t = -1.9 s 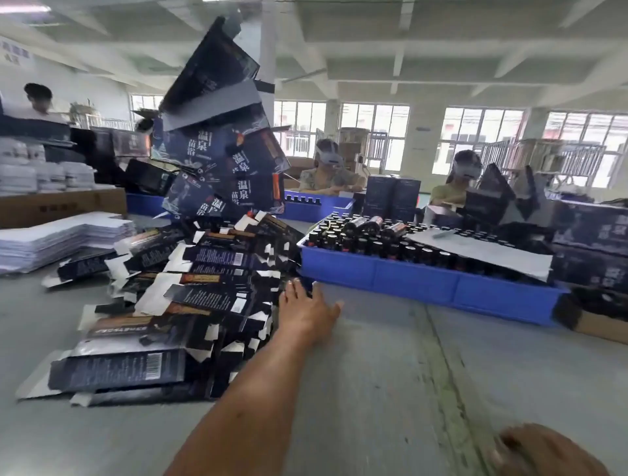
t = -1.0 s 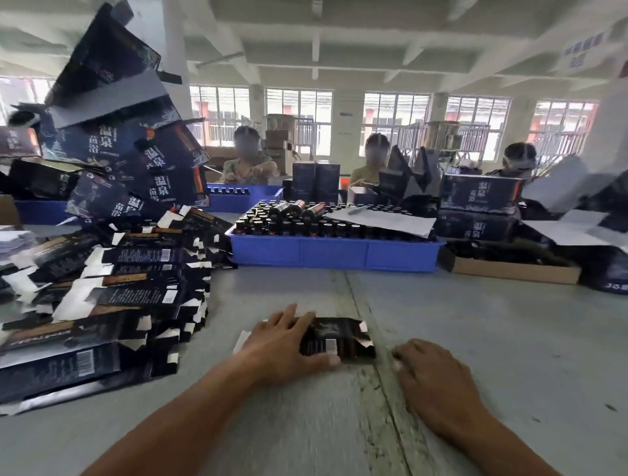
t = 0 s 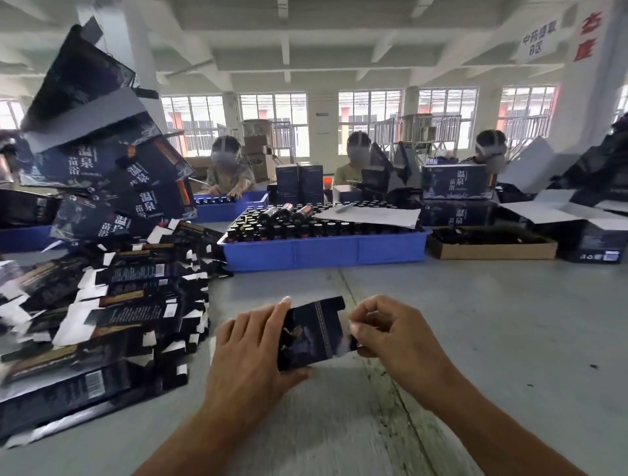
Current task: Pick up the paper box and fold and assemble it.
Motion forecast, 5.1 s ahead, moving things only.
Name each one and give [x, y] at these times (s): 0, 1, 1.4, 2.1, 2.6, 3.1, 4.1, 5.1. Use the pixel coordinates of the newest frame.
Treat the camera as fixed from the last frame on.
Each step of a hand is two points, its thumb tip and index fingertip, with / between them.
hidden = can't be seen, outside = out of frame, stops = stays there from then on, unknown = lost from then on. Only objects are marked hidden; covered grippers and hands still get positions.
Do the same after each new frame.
black paper box: [289, 337] [315, 339] [317, 340] [302, 336] [306, 338] [314, 340] [319, 343] [339, 352]
left hand: [316, 376]/[281, 300] [330, 370]/[345, 315] [319, 375]/[331, 328] [309, 366]/[323, 319] [317, 368]/[331, 324] [325, 372]/[309, 301] [330, 379]/[332, 316] [322, 344]/[309, 300]
right hand: [352, 327]/[350, 326] [362, 331]/[343, 307] [353, 336]/[353, 293] [333, 372]/[327, 316] [338, 354]/[348, 322] [343, 342]/[346, 333] [323, 367]/[339, 307] [354, 341]/[354, 308]

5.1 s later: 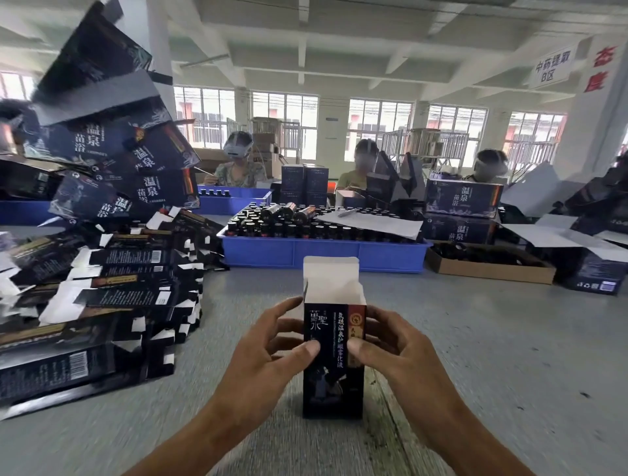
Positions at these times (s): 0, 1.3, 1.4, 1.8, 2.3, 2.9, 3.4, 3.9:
black paper box: [333, 355] [325, 363] [325, 364] [326, 365] [323, 365] [327, 364] [326, 366] [307, 340]
left hand: [316, 345]/[307, 299] [304, 323]/[315, 313] [301, 327]/[317, 310] [303, 320]/[313, 304] [301, 326]/[317, 305] [302, 330]/[314, 314] [319, 367]/[315, 312] [301, 358]/[276, 297]
right hand: [348, 345]/[351, 311] [357, 328]/[354, 302] [357, 326]/[348, 300] [363, 324]/[355, 307] [359, 328]/[345, 315] [357, 321]/[349, 316] [360, 321]/[347, 313] [310, 376]/[340, 300]

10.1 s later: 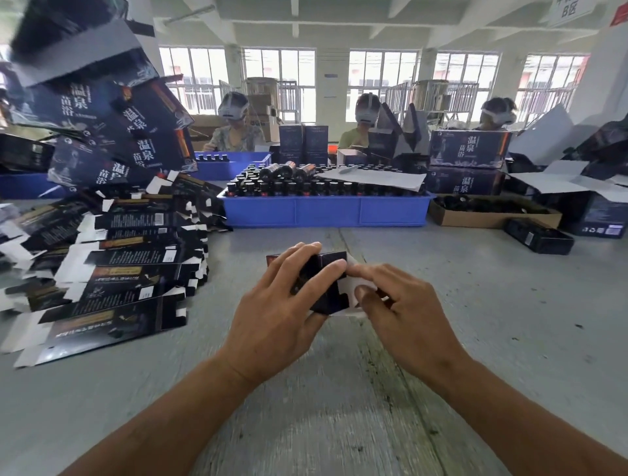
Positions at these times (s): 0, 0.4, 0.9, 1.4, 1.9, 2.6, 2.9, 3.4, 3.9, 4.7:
black paper box: [312, 283] [312, 283] [314, 281] [321, 284] [328, 290] [327, 291] [314, 287] [331, 285] [328, 294] [329, 303]
left hand: [327, 309]/[332, 260] [327, 309]/[331, 267] [329, 304]/[332, 271] [335, 313]/[319, 248] [347, 318]/[326, 254] [345, 316]/[327, 254] [335, 323]/[354, 266] [324, 274]/[310, 242] [325, 292]/[304, 253] [312, 273]/[320, 260]
right hand: [359, 284]/[343, 260] [343, 303]/[341, 261] [341, 300]/[355, 249] [343, 290]/[345, 267] [346, 291]/[348, 279] [336, 298]/[346, 275] [338, 299]/[354, 257] [330, 339]/[340, 298] [352, 291]/[359, 259] [367, 265]/[355, 250]

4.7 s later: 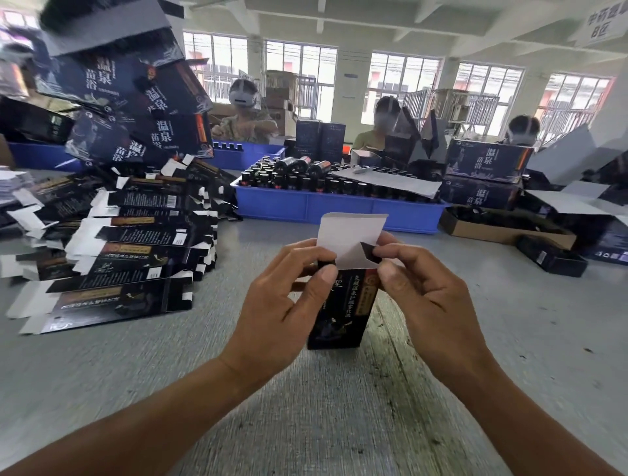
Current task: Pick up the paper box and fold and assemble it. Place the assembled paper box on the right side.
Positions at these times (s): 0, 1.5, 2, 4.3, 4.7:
left hand: [328, 268]/[336, 257] [329, 267]/[333, 238] [332, 279]/[335, 245] unknown
right hand: [384, 266]/[373, 250] [367, 278]/[373, 239] [369, 276]/[364, 244] unknown

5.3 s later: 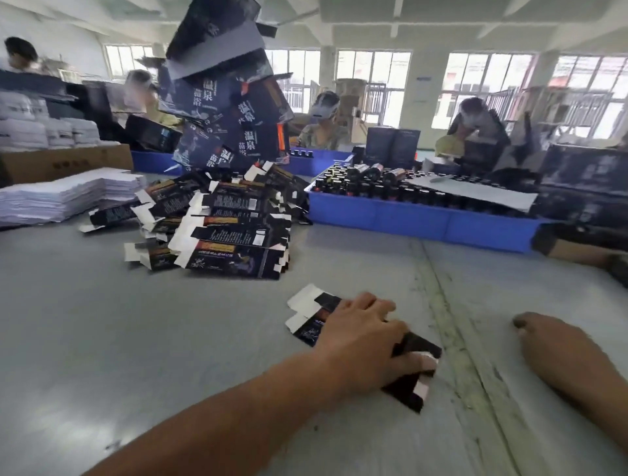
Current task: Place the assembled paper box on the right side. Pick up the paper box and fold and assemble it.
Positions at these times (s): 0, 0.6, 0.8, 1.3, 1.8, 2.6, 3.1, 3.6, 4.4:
black paper box: [273, 318] [353, 349] [351, 354] [407, 346] [371, 310] [392, 299] [397, 296] [395, 293] [395, 288]

